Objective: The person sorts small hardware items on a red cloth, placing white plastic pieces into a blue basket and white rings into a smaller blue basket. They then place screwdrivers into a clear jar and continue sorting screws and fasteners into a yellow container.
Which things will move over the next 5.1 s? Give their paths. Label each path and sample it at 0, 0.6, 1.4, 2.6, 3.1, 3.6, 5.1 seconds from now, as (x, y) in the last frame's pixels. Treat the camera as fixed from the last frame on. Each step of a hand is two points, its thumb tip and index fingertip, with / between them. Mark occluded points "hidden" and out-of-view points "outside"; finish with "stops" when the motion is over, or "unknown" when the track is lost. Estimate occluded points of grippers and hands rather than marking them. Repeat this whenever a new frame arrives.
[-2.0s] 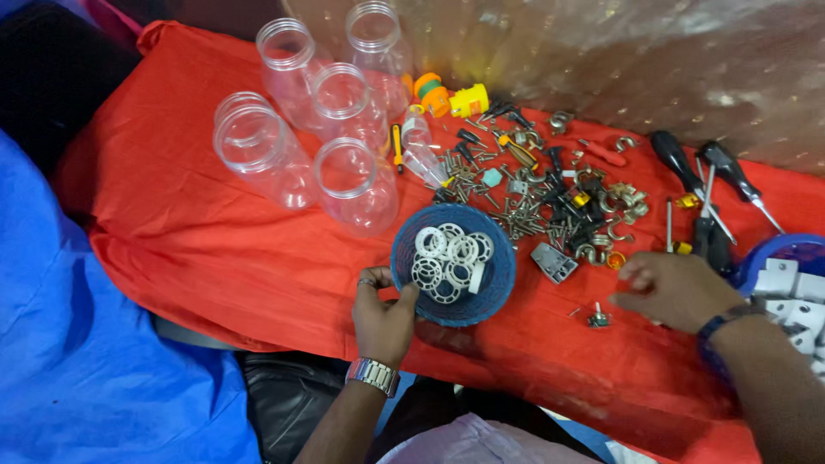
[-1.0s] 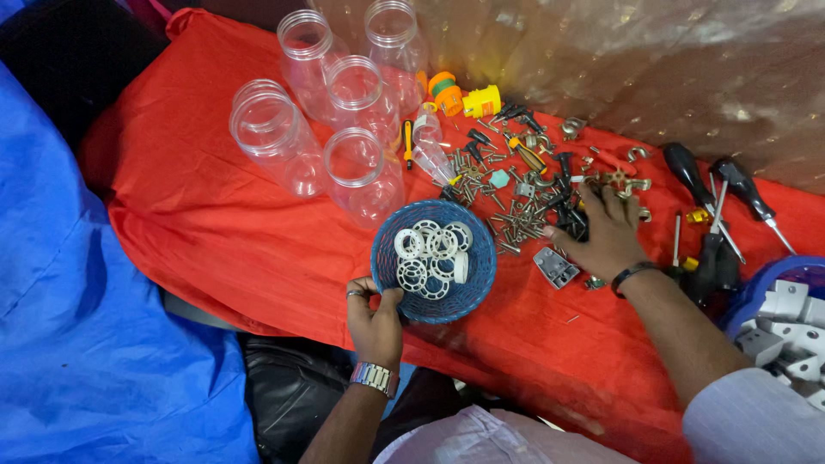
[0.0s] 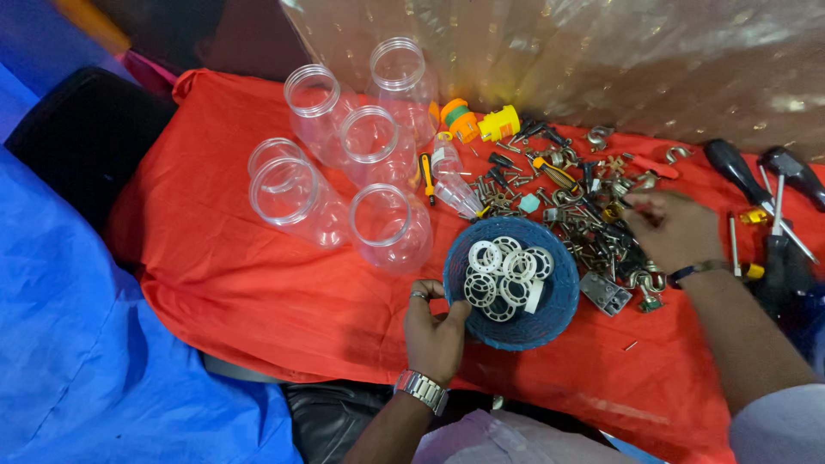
small blue basket of white rings: (511, 284) (548, 276) (520, 272) (514, 275) (549, 265) (732, 255) outside
left hand: (465, 303)/(447, 294) (499, 287)/(481, 276) (473, 287)/(458, 278) (472, 293)/(455, 283) (499, 279)/(481, 270) (648, 259)/(622, 250) outside
right hand: (620, 212)/(626, 197) (701, 262)/(735, 244) (727, 246)/(721, 239) (584, 187)/(586, 179) (621, 218)/(612, 203) (783, 284)/(781, 260) outside

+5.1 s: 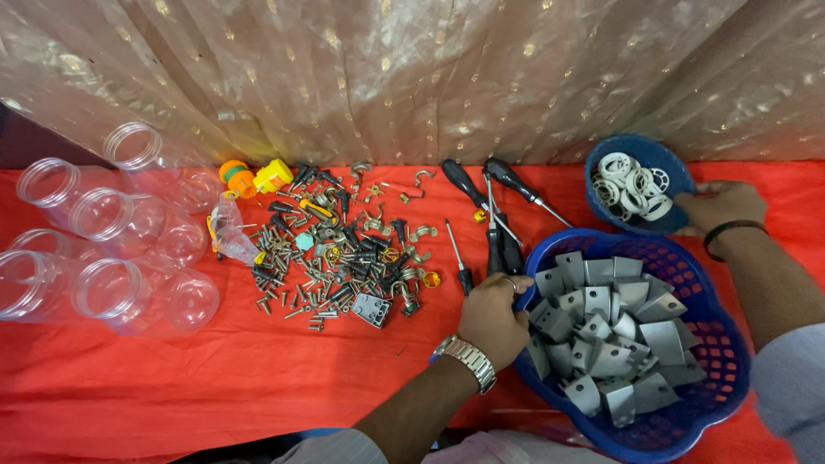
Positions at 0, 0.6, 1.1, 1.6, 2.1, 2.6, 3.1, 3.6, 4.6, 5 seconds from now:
small blue basket of white rings: (638, 184) (626, 183) (570, 175) stops
clear plastic jar: (144, 295) (144, 295) (144, 295) (144, 295) (144, 295) (120, 284) (233, 247) (263, 239) (245, 233) (247, 241)
black-handled screwdriver: (463, 271) (463, 271) (463, 271) (463, 271) (463, 271) (463, 271) (463, 271) (465, 267) (283, 219) (265, 240)
left hand: (521, 312)/(529, 282) (522, 346)/(524, 310) (393, 324)/(394, 296) (219, 273)/(204, 248) (148, 338)/(95, 343) (133, 316)/(38, 301) (215, 284)/(160, 219) (251, 276)/(193, 204) (220, 276)/(166, 194) (228, 271)/(160, 200)
right hand: (674, 195)/(688, 195) (666, 196)/(692, 193) (653, 179)/(674, 172) (381, 233)/(384, 228) (207, 279)/(205, 257) (137, 299)/(123, 255) (312, 254)/(309, 228) (434, 275)/(451, 266) (223, 219)/(224, 205) (243, 231)/(240, 215)

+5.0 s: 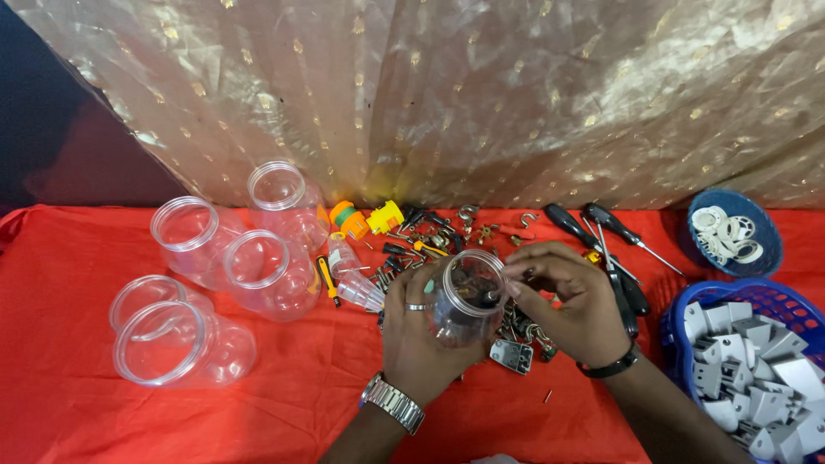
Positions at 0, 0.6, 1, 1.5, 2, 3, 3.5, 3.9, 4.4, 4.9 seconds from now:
clear plastic jar: (468, 296) (450, 280) (442, 262) (455, 280) (455, 288) (470, 291) (455, 293) (445, 292) (438, 289) (431, 295)
black-handled screwdriver: (474, 294) (451, 283) (441, 276) (452, 289) (458, 289) hidden hidden hidden hidden hidden
black-handled screwdriver: (614, 280) (612, 273) (625, 276) (563, 212) (471, 281) (481, 289) (467, 289) (456, 289) hidden hidden
black-handled screwdriver: (586, 238) (586, 238) (586, 238) (586, 238) (586, 238) (586, 238) (576, 240) (579, 236) (569, 250) (579, 247)
left hand: (490, 330)/(434, 259) (475, 323)/(420, 251) (475, 302)/(414, 233) (478, 311)/(429, 244) (475, 320)/(421, 252) (483, 338)/(439, 255) (471, 340)/(424, 258) (463, 338)/(418, 261) (455, 334)/(406, 256) (447, 338)/(399, 262)
right hand: (514, 289)/(509, 274) (598, 296)/(627, 272) (610, 282)/(625, 268) (559, 221)/(562, 193) (504, 255)/(495, 242) (599, 269)/(641, 231) (599, 282)/(602, 262) (607, 265)/(599, 267) (614, 246)/(605, 243) (638, 203)/(630, 205)

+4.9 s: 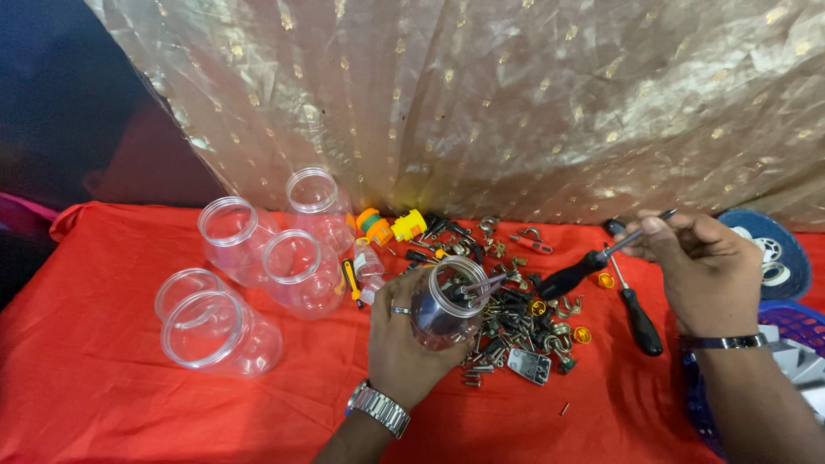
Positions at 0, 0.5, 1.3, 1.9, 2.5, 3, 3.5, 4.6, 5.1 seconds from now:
clear plastic jar: (451, 302) (450, 301) (462, 294) (469, 292) (470, 294) (462, 295) (499, 306) (522, 332) (482, 323)
black-handled screwdriver: (594, 262) (552, 243) (530, 230) (509, 243) (477, 285) (464, 287) (509, 299) (544, 332) (493, 320)
left hand: (465, 342)/(424, 267) (465, 339)/(425, 267) (475, 325)/(434, 259) (483, 320)/(433, 257) (487, 330)/(437, 261) (475, 330)/(424, 269) (530, 357)/(467, 273) (555, 353)/(502, 292) (510, 349)/(470, 283)
right hand: (652, 221)/(644, 224) (654, 194)/(659, 190) (606, 205)/(611, 196) (581, 208)/(581, 198) (515, 266)/(506, 256) (466, 335)/(470, 260) (487, 337)/(483, 283) (572, 347)/(579, 299) (537, 345)/(549, 305)

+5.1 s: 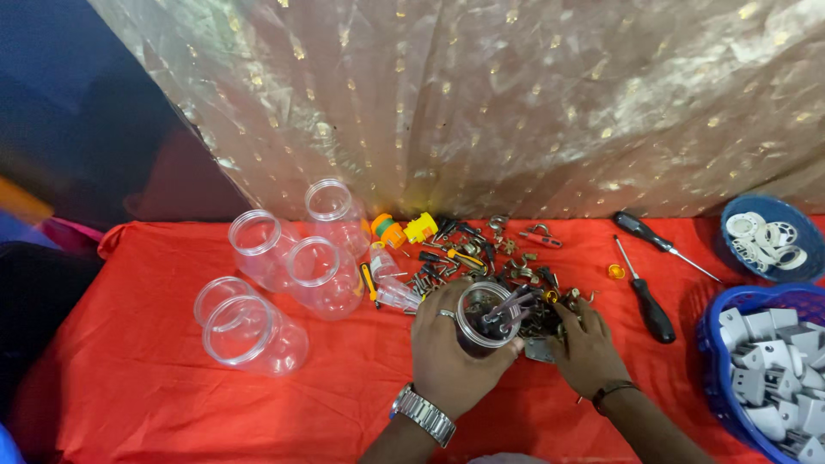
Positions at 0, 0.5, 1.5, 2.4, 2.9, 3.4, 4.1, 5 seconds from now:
clear plastic jar: (487, 320) (463, 326) (496, 319) (475, 301) (479, 316) (464, 317) (458, 321) (478, 348)
black-handled screwdriver: (494, 316) (468, 323) (502, 315) hidden hidden hidden hidden hidden
black-handled screwdriver: (639, 287) (639, 287) (642, 289) (570, 263) (482, 310) (464, 314) (461, 315) (483, 344)
black-handled screwdriver: (664, 246) (664, 246) (664, 246) (664, 246) (664, 246) (664, 246) (664, 246) (647, 246)
grey rectangular metal plate: (539, 349) (557, 343) stops
left hand: (514, 343)/(474, 283) (489, 354)/(450, 292) (529, 337)/(483, 290) (504, 322)/(454, 269) (509, 336)/(459, 284) (495, 337)/(447, 285) (488, 339)/(449, 292) (505, 365)/(461, 319)
right hand: (549, 339)/(559, 300) (572, 333)/(578, 326) (640, 302)/(653, 286) (557, 279)/(556, 253) (486, 294)/(476, 271) (480, 279)/(473, 234) (543, 273)/(542, 234) (653, 261)/(656, 247)

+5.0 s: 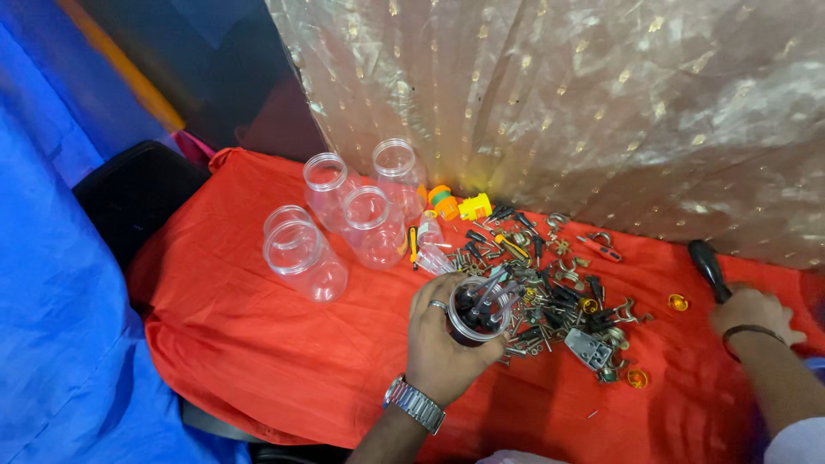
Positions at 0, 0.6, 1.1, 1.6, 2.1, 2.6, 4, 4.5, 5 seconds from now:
clear plastic jar: (478, 312) (472, 292) (451, 273) (456, 275) (458, 267) (436, 278) (352, 297) stops
black-handled screwdriver: (482, 307) (476, 286) (451, 267) hidden hidden hidden hidden hidden hidden
black-handled screwdriver: (721, 291) (671, 290) (559, 235) (496, 243) (452, 268) (424, 269) (347, 290) stops
grey rectangular metal plate: (588, 349) (588, 349) (588, 349) (588, 349) (588, 349) (588, 349) (588, 349) (588, 349) (556, 326)
left hand: (500, 336)/(470, 280) (495, 311)/(467, 263) (473, 294)/(443, 247) (463, 299)/(442, 246) (467, 295)/(444, 235) (452, 295)/(420, 248) (378, 294)/(326, 273) (390, 314)/(316, 292) (435, 364)/(413, 353)
right hand: (723, 311)/(733, 297) (659, 305)/(674, 287) (562, 255)/(562, 225) (506, 270)/(499, 229) (489, 275)/(474, 266) (496, 257)/(495, 245) (644, 322)/(642, 317) (600, 378)/(625, 346) (565, 342)/(573, 313)

